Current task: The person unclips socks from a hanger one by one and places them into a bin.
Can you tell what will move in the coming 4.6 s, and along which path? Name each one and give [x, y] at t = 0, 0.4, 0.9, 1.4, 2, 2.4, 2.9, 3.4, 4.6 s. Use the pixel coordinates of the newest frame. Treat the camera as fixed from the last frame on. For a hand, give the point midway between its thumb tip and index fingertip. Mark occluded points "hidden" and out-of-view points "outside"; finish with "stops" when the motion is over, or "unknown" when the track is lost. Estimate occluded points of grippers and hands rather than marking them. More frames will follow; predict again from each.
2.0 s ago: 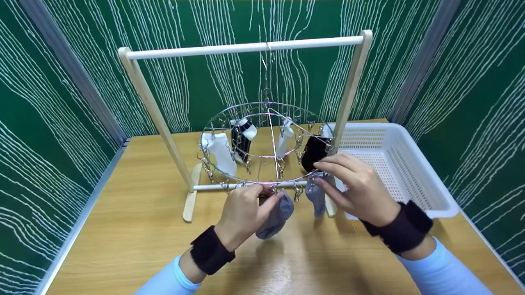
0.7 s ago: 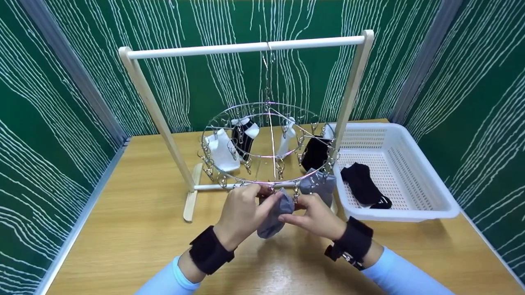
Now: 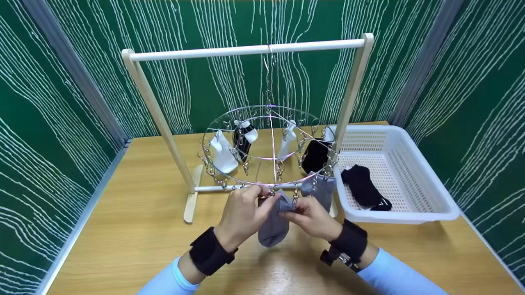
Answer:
gray sock: [275, 221] [277, 223] [284, 228] [295, 226] [321, 212] [344, 192] [365, 172] [368, 171] [365, 181]
right hand: [291, 213] [293, 216] [301, 221] [311, 220] [337, 208] [358, 183] [382, 162] [382, 159] [374, 172]

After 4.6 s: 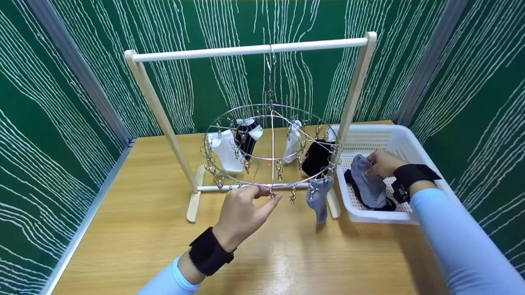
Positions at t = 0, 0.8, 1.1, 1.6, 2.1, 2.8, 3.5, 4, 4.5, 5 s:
left hand: [286, 195] [285, 195] [284, 194] [284, 194] [283, 195] [278, 195] [269, 193] [298, 181] [286, 179] [270, 178]
right hand: [378, 172] [378, 165] [378, 155] [368, 152] [349, 160] [327, 172] [323, 176] [315, 177] [310, 172] [316, 175]

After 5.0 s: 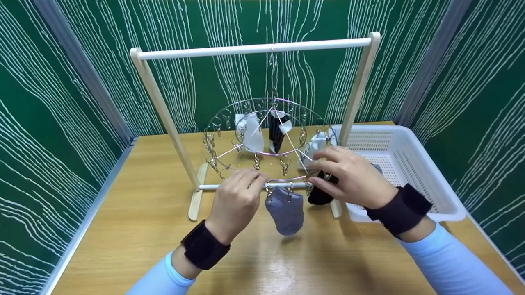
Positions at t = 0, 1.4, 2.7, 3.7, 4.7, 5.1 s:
left hand: [273, 176] [290, 193] [292, 191] [292, 193] [295, 192] [296, 192]
right hand: [319, 174] [316, 177] [318, 176] [304, 207] [299, 212] [301, 213]

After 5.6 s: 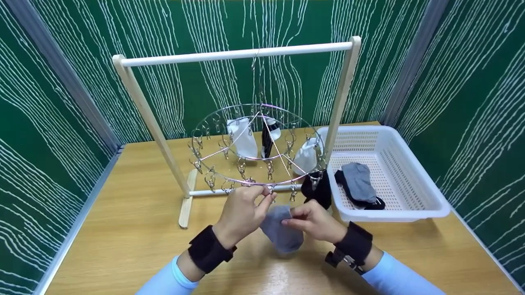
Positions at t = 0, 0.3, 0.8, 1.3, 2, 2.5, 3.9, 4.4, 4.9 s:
gray sock: [282, 229] [292, 235] [320, 220] [353, 189] [363, 167] [358, 172] [359, 183] [365, 186] [365, 186]
right hand: [296, 224] [312, 230] [336, 214] [366, 179] [375, 151] [365, 156] [374, 176] [381, 153] [371, 143]

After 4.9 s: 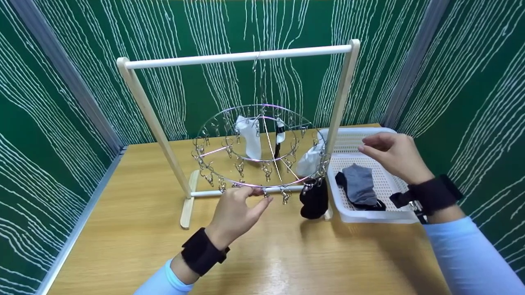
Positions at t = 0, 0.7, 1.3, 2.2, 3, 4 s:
left hand: [278, 195] [278, 195] [278, 199] [270, 184] [240, 173] [235, 174]
right hand: [371, 145] [330, 167] [326, 170] [318, 178] [322, 170] [316, 177]

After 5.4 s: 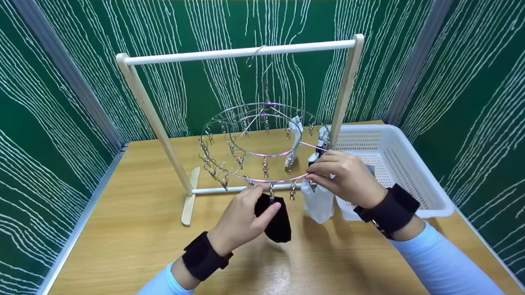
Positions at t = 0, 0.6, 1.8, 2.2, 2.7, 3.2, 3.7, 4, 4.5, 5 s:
black sock: [276, 219] [276, 219] [276, 219] [278, 218] [279, 220] [283, 225] [300, 231] [310, 223] [341, 196] [361, 164]
right hand: [317, 174] [318, 174] [298, 217] [291, 219] [292, 220] [298, 226] [309, 217] [320, 209] [354, 182] [374, 149]

